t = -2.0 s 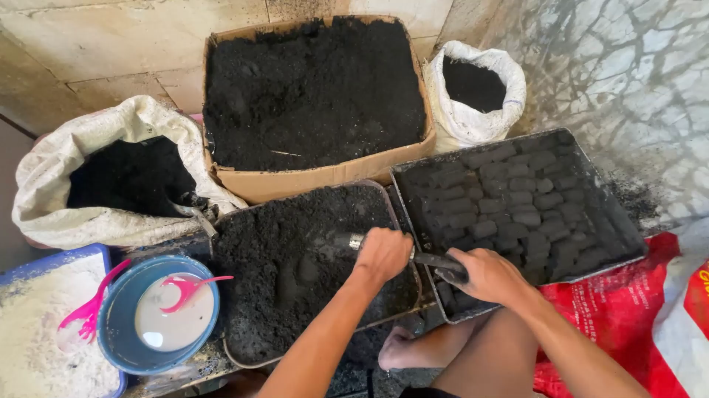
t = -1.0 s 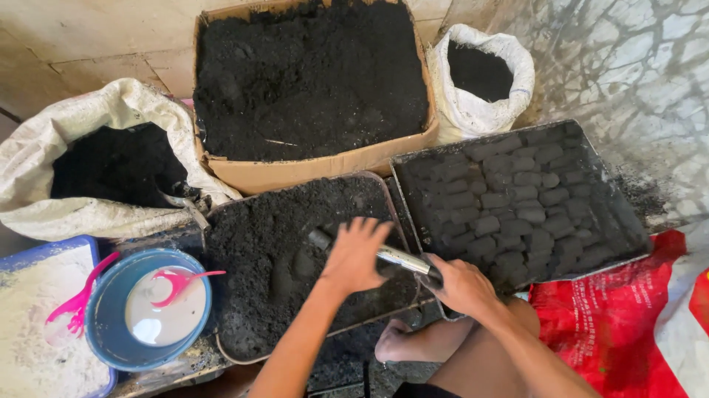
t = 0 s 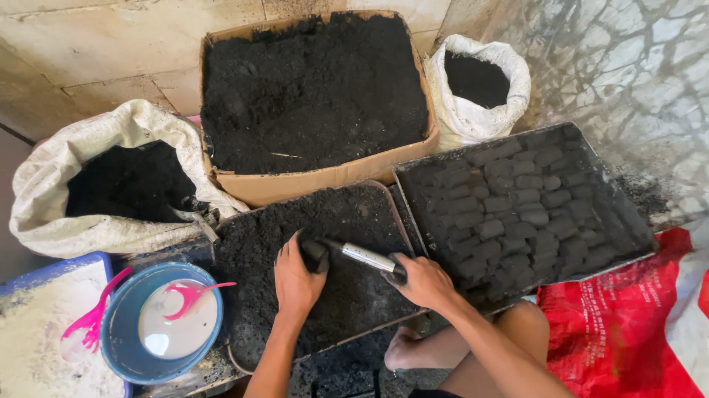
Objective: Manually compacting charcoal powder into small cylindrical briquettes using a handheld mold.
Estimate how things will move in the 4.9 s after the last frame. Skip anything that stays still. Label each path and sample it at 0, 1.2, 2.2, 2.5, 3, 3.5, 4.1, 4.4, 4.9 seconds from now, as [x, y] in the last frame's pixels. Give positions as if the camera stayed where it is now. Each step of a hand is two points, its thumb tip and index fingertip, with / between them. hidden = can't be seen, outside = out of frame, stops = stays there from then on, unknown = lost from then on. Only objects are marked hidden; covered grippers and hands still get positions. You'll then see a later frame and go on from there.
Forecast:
silver metal tube mold: [369, 258] [323, 274] stops
dark plunger rod: [382, 263] [340, 274] stops
cylindrical charcoal briquette: [311, 250] [328, 293] [335, 302] [335, 306] [335, 298] [367, 268] [481, 197] [468, 193] [473, 193]
left hand: [323, 257]/[300, 233] [334, 308]/[323, 265] [321, 291]/[326, 283] [330, 291]/[339, 299] [336, 282]/[339, 289] [307, 293]/[293, 272] [272, 297]/[259, 276] stops
right hand: [394, 280]/[394, 257] [338, 312]/[319, 274] [340, 318]/[328, 286] [338, 323]/[326, 286] [337, 320]/[335, 278] [369, 287]/[367, 249] [461, 199]/[486, 182] [448, 201]/[484, 178] [457, 201]/[479, 184]

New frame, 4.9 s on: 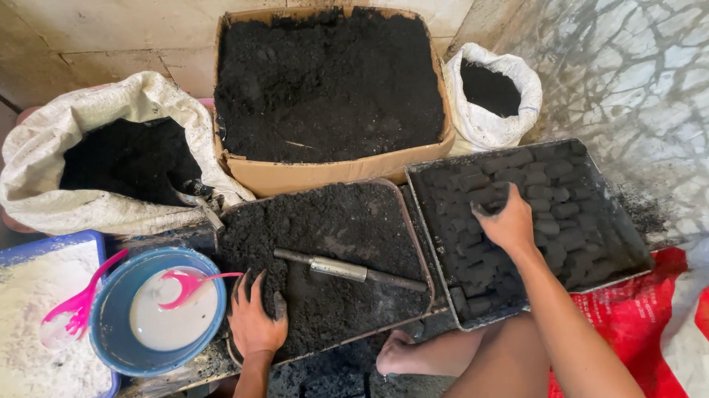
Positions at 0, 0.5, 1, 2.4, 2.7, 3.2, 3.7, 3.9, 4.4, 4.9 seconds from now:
silver metal tube mold: [339, 269] [339, 269] [339, 269] [339, 269] [339, 269] [339, 269] [334, 263] [335, 263] [357, 252] [374, 285]
dark plunger rod: [351, 271] [351, 271] [351, 271] [351, 271] [351, 271] [351, 271] [350, 268] [352, 268] [374, 258] [392, 286]
left hand: [279, 297]/[265, 271] [277, 294]/[265, 272] [278, 294]/[265, 271] [277, 294]/[265, 272] [278, 295]/[265, 271] [277, 292]/[264, 271] [276, 292]/[264, 272] [277, 294]/[263, 271] [276, 294]/[263, 271] [355, 305]/[351, 263]
right hand: [473, 205]/[495, 190] [466, 204]/[494, 185] [468, 201]/[501, 183] [472, 203]/[499, 189] [467, 204]/[494, 190] [392, 249]/[402, 227] [354, 282]/[355, 260] [366, 291]/[358, 256] [388, 278]/[379, 245] [386, 302]/[396, 274]

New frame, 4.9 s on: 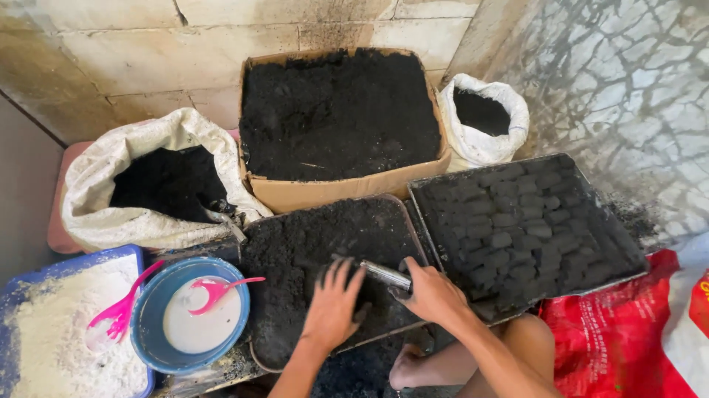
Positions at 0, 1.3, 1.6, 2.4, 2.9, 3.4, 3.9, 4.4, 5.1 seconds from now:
silver metal tube mold: [385, 275] [318, 271] [324, 274] [305, 294] [367, 248] [370, 252] [368, 252] [369, 253] [373, 256]
dark plunger rod: [401, 282] [392, 238] [407, 243] [413, 256] stops
left hand: [368, 306]/[364, 267] [337, 274]/[328, 268] [340, 278]/[331, 271] [321, 298]/[303, 287] [344, 291]/[310, 249] [324, 286]/[309, 261] [355, 306]/[309, 262] [322, 301]/[309, 264] [325, 282]/[316, 259]
right hand: [396, 299]/[404, 274] [403, 269]/[410, 251] [407, 266]/[417, 248] [344, 263]/[340, 251] [356, 260]/[365, 236] [355, 260]/[364, 249] [355, 263]/[362, 247] [356, 261]/[364, 251] [365, 269]/[375, 249]

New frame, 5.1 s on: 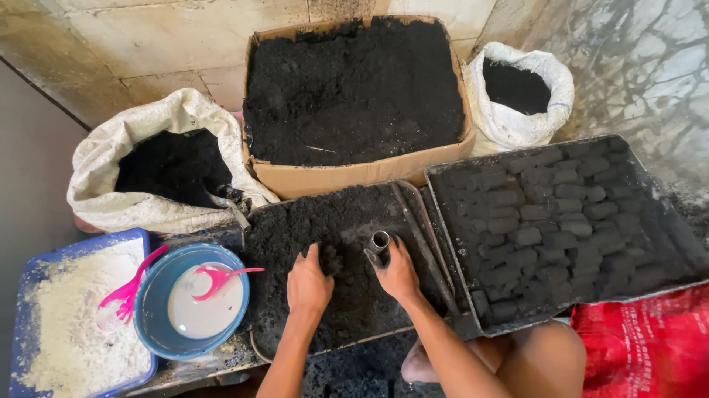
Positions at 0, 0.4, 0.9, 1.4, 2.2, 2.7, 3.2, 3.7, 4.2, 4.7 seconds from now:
left hand: [325, 273]/[315, 248] [316, 270]/[297, 249] [308, 273]/[298, 252] [300, 274]/[296, 248] [329, 273]/[334, 260] [323, 279]/[317, 253] [372, 246]/[371, 219] [366, 248]/[375, 213] [364, 251]/[371, 213] [353, 284]/[354, 257]

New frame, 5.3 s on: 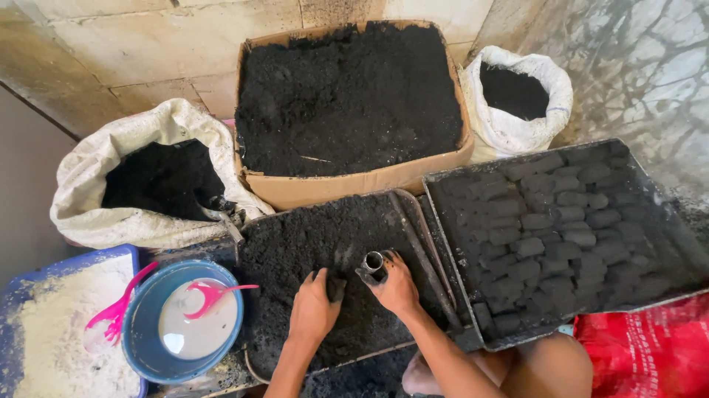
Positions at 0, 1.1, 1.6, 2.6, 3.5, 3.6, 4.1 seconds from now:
left hand: [339, 290]/[324, 267] [373, 270]/[367, 235] [365, 274]/[351, 248] [354, 306]/[324, 256] [342, 265]/[336, 250] [360, 263]/[359, 242] [371, 267]/[365, 235]

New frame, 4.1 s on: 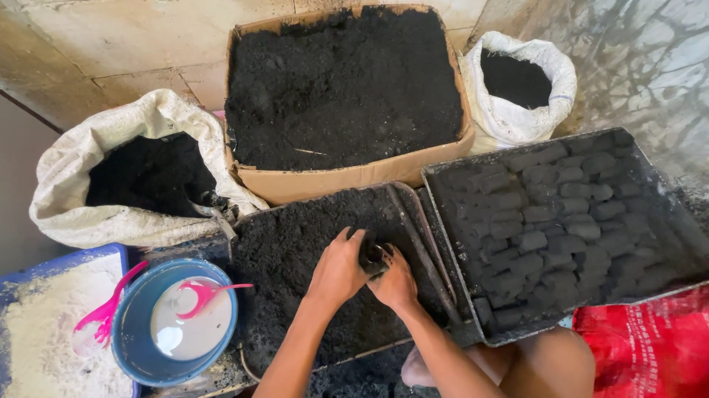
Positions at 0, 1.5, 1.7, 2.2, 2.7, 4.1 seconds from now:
dark plunger rod: [423, 252] [423, 252] [423, 252] [418, 242] [421, 253] [446, 235]
left hand: [370, 265]/[364, 232] [372, 268]/[375, 253] [363, 273]/[373, 252] [355, 279]/[364, 255] [368, 304]/[349, 268] [370, 275]/[373, 243]
right hand: [360, 267]/[371, 253] [372, 269]/[370, 253] [372, 274]/[368, 258] [424, 296]/[434, 252] [427, 282]/[431, 258] [453, 241]/[458, 222]

